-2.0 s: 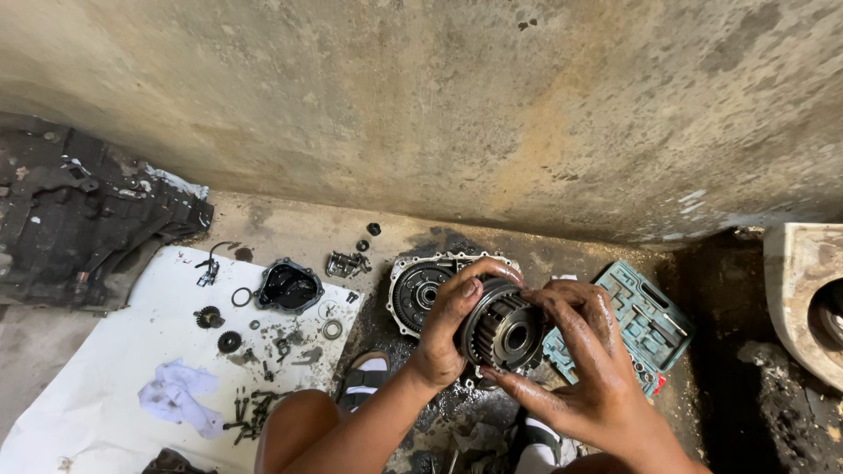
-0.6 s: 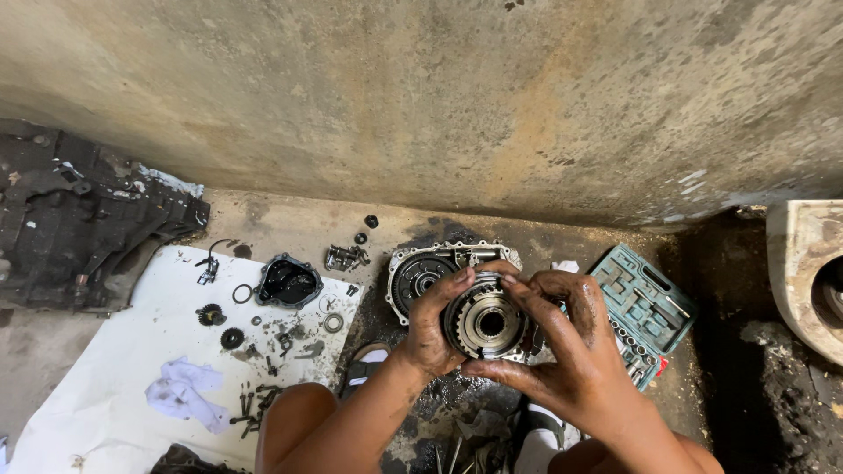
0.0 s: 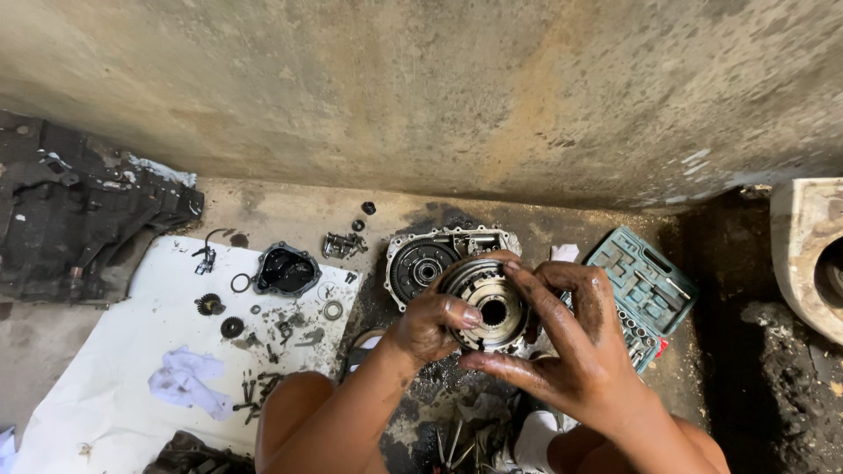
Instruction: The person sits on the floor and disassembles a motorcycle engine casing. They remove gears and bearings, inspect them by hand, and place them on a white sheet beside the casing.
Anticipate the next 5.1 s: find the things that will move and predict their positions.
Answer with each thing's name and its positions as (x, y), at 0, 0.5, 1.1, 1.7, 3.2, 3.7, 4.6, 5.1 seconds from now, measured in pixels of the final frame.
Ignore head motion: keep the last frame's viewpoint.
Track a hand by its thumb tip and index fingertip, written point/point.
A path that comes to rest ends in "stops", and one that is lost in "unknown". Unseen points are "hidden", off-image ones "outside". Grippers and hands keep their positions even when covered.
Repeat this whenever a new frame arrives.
helical gear with synchronizer ring: (482, 300) (485, 288) (461, 265) (489, 255) (500, 252) (480, 266) (489, 273) (492, 280)
splined metal synchronizer hub: (490, 309) (491, 283) (464, 260) (492, 268) (502, 263) (507, 262) (521, 270) (519, 276)
left hand: (465, 314)/(517, 260) (469, 268)/(504, 271) (445, 267)/(462, 268) (494, 284)/(487, 228) (484, 278)/(473, 240) (452, 258)/(457, 228) (478, 264)/(472, 236) (483, 267)/(477, 244)
right hand: (478, 369)/(522, 272) (482, 343)/(511, 241) (505, 278)/(478, 287) (510, 286)/(502, 246) (523, 273)/(524, 237) (538, 260)/(511, 258) (494, 275)/(525, 248) (510, 267)/(519, 256)

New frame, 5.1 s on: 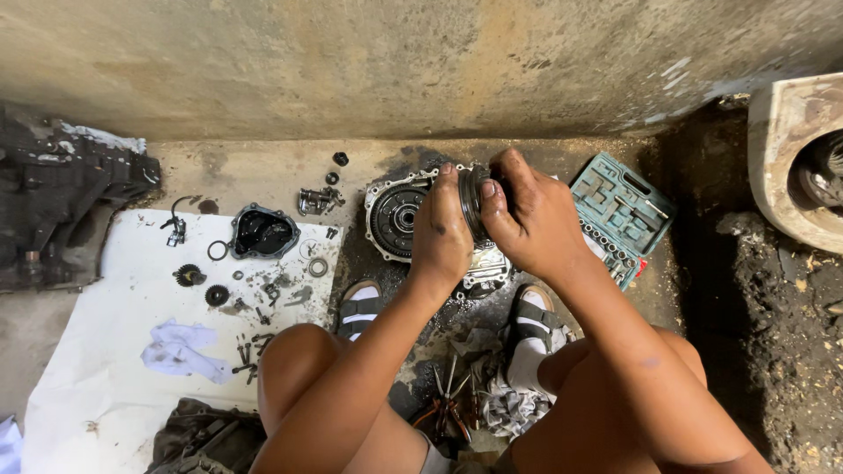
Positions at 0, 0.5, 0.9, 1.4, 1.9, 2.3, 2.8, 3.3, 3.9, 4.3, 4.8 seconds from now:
helical gear with synchronizer ring: (470, 204) (459, 205) (455, 205) (449, 188) (455, 194) (450, 196) (459, 206) (499, 173) (481, 198) stops
splined metal synchronizer hub: (498, 196) (487, 195) (482, 194) (473, 178) (479, 186) (476, 187) (482, 204) hidden hidden hidden hidden
left hand: (460, 194)/(453, 170) (442, 186)/(443, 170) (430, 172)/(453, 188) (416, 153)/(466, 181) (431, 154)/(468, 191) (424, 155)/(467, 199) (432, 163)/(474, 212) (454, 170)/(466, 228) (511, 213)/(458, 154) (504, 207)/(462, 155) (501, 212)/(459, 160)
right hand: (486, 185)/(495, 173) (478, 193)/(487, 176) (474, 194)/(484, 174) (462, 214)/(472, 149) (466, 217)/(465, 152) (456, 219)/(473, 158) (452, 230)/(474, 156) (538, 129)/(488, 167) (508, 157)/(476, 178) (510, 152)/(475, 187) (509, 157)/(472, 196)

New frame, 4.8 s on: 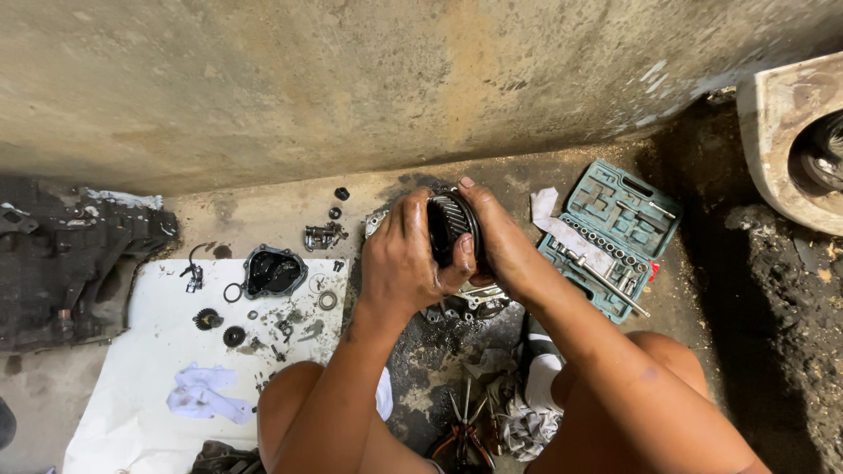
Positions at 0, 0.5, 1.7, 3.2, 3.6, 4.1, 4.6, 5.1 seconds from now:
helical gear with synchronizer ring: (450, 229) (460, 227) (417, 211) (432, 222) (446, 226) (451, 229) (455, 229) (463, 229)
splined metal synchronizer hub: hidden hidden (419, 206) (431, 227) (449, 223) (452, 228) (457, 229) (463, 229)
left hand: (468, 236)/(425, 190) (475, 230)/(435, 193) (382, 182)/(423, 175) (382, 192)/(412, 194) (404, 197)/(431, 227) (404, 196)/(436, 223) (405, 196)/(436, 203) (411, 201)/(444, 216)
right hand: (473, 182)/(445, 222) (474, 184)/(460, 229) (465, 184)/(474, 190) (468, 208)/(453, 208) (484, 187)/(451, 223) (481, 179)/(449, 223) (488, 178)/(456, 216) (494, 183)/(483, 180)

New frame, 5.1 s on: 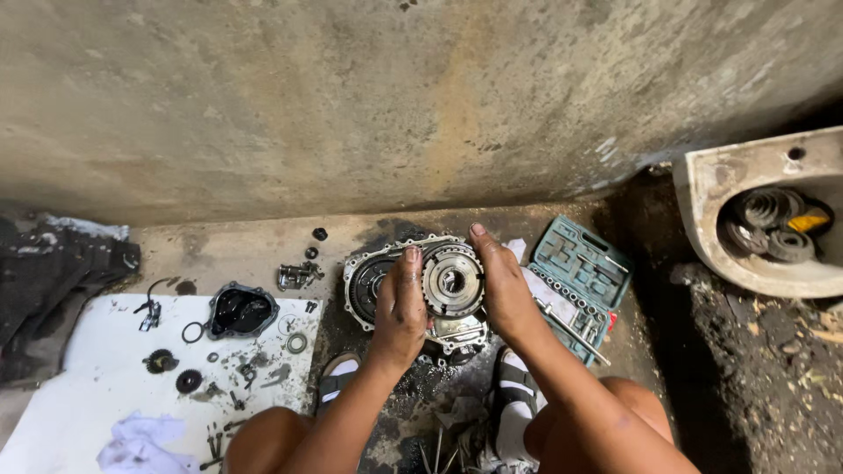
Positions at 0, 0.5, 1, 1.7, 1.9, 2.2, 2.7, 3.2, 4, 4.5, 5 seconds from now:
helical gear with synchronizer ring: (452, 280) (463, 290) (455, 272) (456, 272) (460, 275) (464, 278) (463, 274) (457, 274) (465, 287) (485, 273) (482, 265)
splined metal synchronizer hub: (452, 280) (463, 299) (446, 269) (456, 269) (460, 277) (465, 282) (462, 274) (451, 277) (450, 289) (458, 273) (455, 262)
left hand: (408, 254)/(434, 267) (424, 264)/(438, 279) (420, 258)/(442, 254) (438, 263)/(452, 253) (441, 278)/(450, 255) (450, 280)/(456, 260) (435, 274)/(451, 252) (423, 266)/(447, 241) (424, 269)/(457, 262) (443, 252)/(454, 239) (456, 263)/(460, 246)
right hand: (481, 241)/(468, 236) (508, 252)/(479, 276) (515, 237)/(475, 258) (479, 287)/(469, 248) (482, 290)/(476, 247) (487, 294)/(481, 245) (504, 284)/(483, 242) (503, 289)/(475, 291) (494, 312)/(457, 305) (474, 311)/(457, 303) (469, 305)/(464, 302)

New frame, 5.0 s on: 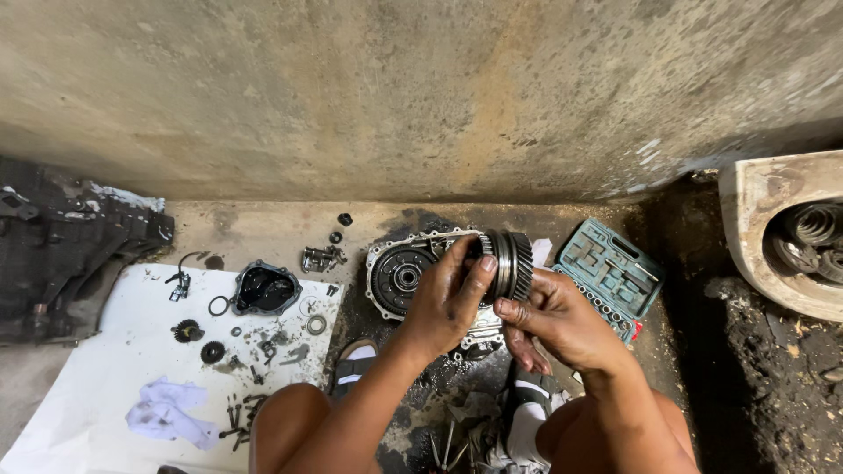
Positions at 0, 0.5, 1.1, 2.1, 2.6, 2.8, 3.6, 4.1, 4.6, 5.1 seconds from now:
helical gear with synchronizer ring: (515, 266) (518, 252) (515, 261) (481, 283) (464, 264) (456, 264) (460, 275) (460, 271) (457, 276) (467, 280)
splined metal synchronizer hub: (486, 261) (488, 254) (519, 257) (495, 281) (500, 269) (492, 269) (494, 281) (493, 277) (486, 284) (506, 290)
left hand: (488, 262)/(493, 244) (480, 248)/(509, 235) (470, 249)/(488, 254) (462, 246)/(496, 246) (475, 246)/(483, 254) (476, 248)/(475, 238) (477, 260)/(479, 270) (478, 253)/(483, 259) (473, 265)/(476, 265) (478, 255)/(486, 256)
right hand: (498, 306)/(492, 303) (512, 284)/(544, 223) (539, 241)/(513, 238) (526, 240)/(514, 239) (489, 291)/(502, 244) (488, 283)/(498, 243) (485, 291)/(502, 259) (483, 287)/(499, 251) (470, 318)/(482, 263) (485, 314)/(518, 250)

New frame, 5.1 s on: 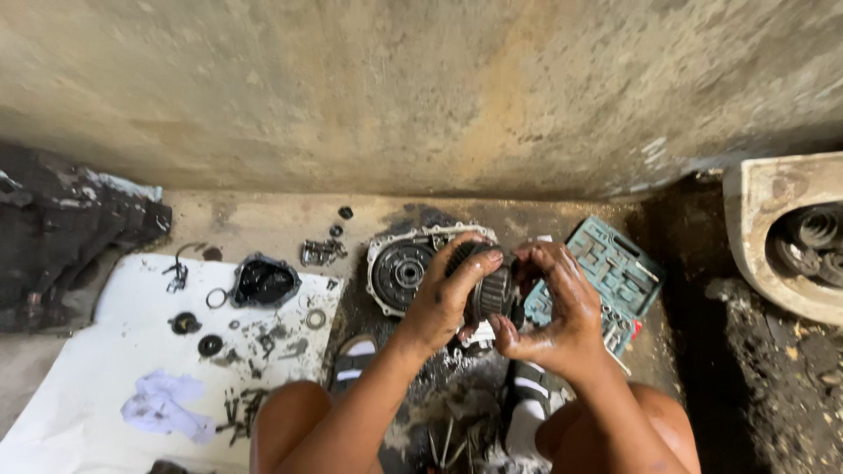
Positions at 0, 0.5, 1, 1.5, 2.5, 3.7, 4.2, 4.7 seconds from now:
helical gear with synchronizer ring: (477, 278) (479, 283) (479, 289) (482, 284) (486, 296) (485, 294) (487, 293) (485, 284)
splined metal synchronizer hub: (518, 290) (555, 279) (575, 263) (560, 270) (577, 265) (573, 266) (570, 267) (552, 262)
left hand: (489, 253)/(496, 254) (462, 245)/(510, 255) (457, 238)/(513, 248) (457, 234)/(509, 249) (471, 254)/(509, 254) (472, 253)/(511, 254) (474, 250)/(511, 259) (469, 242)/(500, 248)
right hand: (495, 313)/(532, 249) (599, 289)/(538, 247) (643, 251)/(559, 234) (608, 287)/(540, 238) (635, 242)/(555, 241) (631, 245)/(566, 239) (628, 246)/(564, 238) (588, 262)/(532, 241)

